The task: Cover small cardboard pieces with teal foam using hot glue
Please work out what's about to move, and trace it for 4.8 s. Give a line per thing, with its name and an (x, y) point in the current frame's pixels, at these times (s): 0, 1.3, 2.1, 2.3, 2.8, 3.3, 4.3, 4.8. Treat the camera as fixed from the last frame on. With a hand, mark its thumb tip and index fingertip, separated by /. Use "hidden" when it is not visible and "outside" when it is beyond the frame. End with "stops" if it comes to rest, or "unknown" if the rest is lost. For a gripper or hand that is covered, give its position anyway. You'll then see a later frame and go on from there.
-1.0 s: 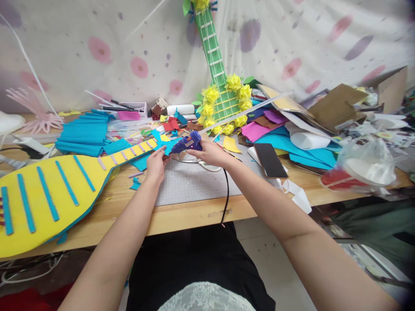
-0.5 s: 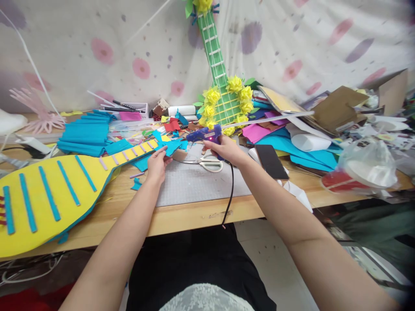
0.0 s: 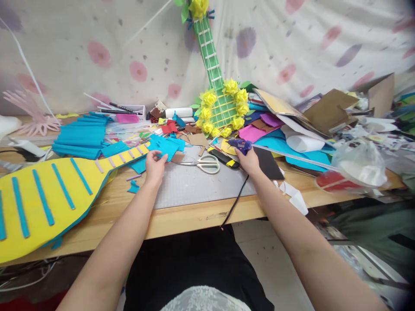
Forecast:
right hand: (236, 149)/(242, 147) (171, 147)/(181, 144) (170, 153)/(178, 148) (169, 153)/(177, 149) (167, 153)/(177, 148) (167, 153)/(174, 147) (166, 158)/(175, 150) (172, 153)/(179, 148)

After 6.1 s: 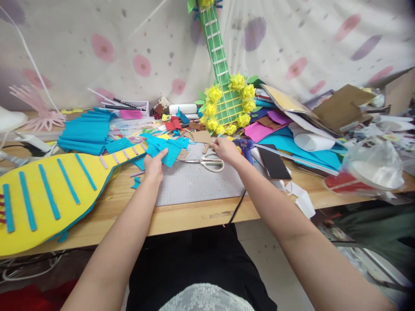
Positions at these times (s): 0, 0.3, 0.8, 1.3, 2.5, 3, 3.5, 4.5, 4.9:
white-handled scissors: (203, 162) (203, 162) (208, 148) (178, 157) (178, 158) (178, 157) (179, 156) (182, 155) (183, 155)
teal foam-covered cardboard piece: (165, 149) (165, 149) (161, 143) (152, 140) (155, 142) (155, 142) (156, 142) (165, 145) (165, 144)
left hand: (168, 149)/(160, 145) (166, 148)/(159, 145) (163, 149)/(159, 146) (154, 146)/(155, 146) (157, 148)/(157, 145) (158, 148)/(157, 147) (159, 149)/(157, 145) (167, 152)/(166, 146) (168, 152)/(168, 149)
right hand: (211, 144)/(213, 148) (212, 160)/(211, 156) (207, 156)/(207, 152) (174, 166)/(183, 159) (173, 166)/(183, 161) (175, 165)/(185, 163) (176, 165)/(185, 163) (177, 162)/(186, 160) (178, 162)/(187, 159)

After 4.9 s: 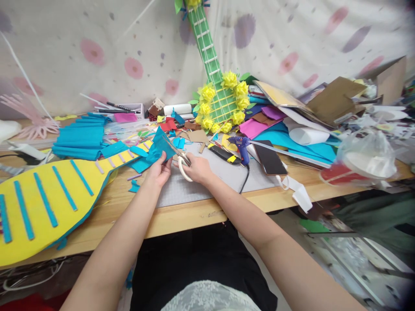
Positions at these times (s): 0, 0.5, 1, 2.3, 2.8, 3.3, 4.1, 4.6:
white-handled scissors: (179, 155) (179, 156) (183, 155) (181, 155) (183, 155) (196, 157) (193, 155) (194, 156)
teal foam-covered cardboard piece: (161, 146) (161, 146) (161, 146) (164, 146) (163, 147) (162, 148) (166, 152) (167, 152)
right hand: (174, 163)/(183, 160) (174, 163)/(183, 159) (176, 161)/(184, 160) (175, 162)/(183, 159) (178, 159)/(185, 162) (193, 164)/(203, 167) (190, 157)/(203, 169) (190, 158)/(202, 169)

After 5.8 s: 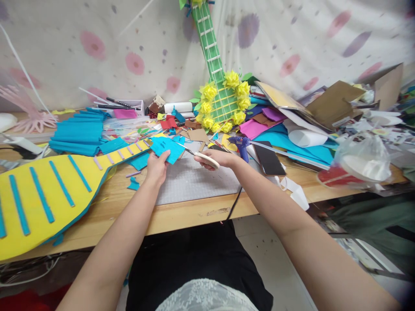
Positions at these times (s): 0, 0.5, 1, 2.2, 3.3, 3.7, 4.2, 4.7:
teal foam-covered cardboard piece: (167, 149) (168, 149) (173, 150) (175, 150) (176, 152) stops
left hand: (171, 149)/(165, 148) (173, 149)/(166, 148) (177, 151)/(171, 149) (177, 151)/(174, 148) (179, 152)/(176, 152) stops
right hand: (192, 159)/(203, 164) (194, 160)/(205, 166) (190, 157)/(201, 165) (198, 165)/(206, 167) stops

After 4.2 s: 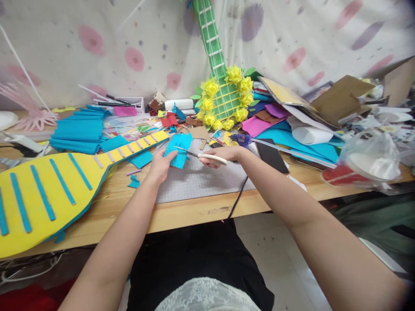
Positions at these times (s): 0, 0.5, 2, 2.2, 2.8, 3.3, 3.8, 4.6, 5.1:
right hand: (199, 165)/(207, 166) (198, 165)/(207, 165) (196, 164)/(206, 164) (195, 163)/(204, 164) (195, 165)/(205, 163) (194, 164)/(202, 164) (193, 164)/(201, 164) (192, 156)/(202, 160) (199, 158)/(203, 153)

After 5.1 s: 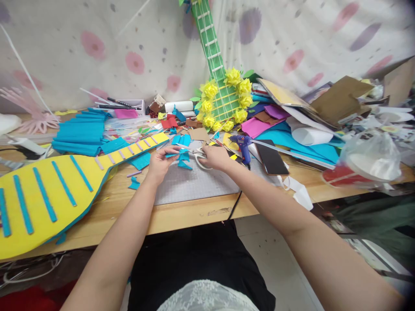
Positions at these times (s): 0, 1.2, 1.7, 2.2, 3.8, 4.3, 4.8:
blue hot glue gun: (243, 142) (243, 142) (243, 142) (243, 142) (245, 134) (250, 125) (246, 133)
teal foam-covered cardboard piece: (172, 153) (176, 147) (175, 149) (169, 152) (167, 152) (165, 151) (164, 151)
left hand: (181, 156)/(178, 154) (166, 146)/(173, 148) (174, 152)/(170, 147) (170, 150)/(160, 144) (174, 150)/(167, 148) (170, 147)/(165, 148) (170, 147)/(164, 147)
right hand: (199, 159)/(203, 154) (189, 149)/(188, 154) (179, 153)/(186, 144) (210, 149)/(210, 146) (239, 140)/(242, 143) (240, 131)/(241, 133) (241, 143)/(244, 143)

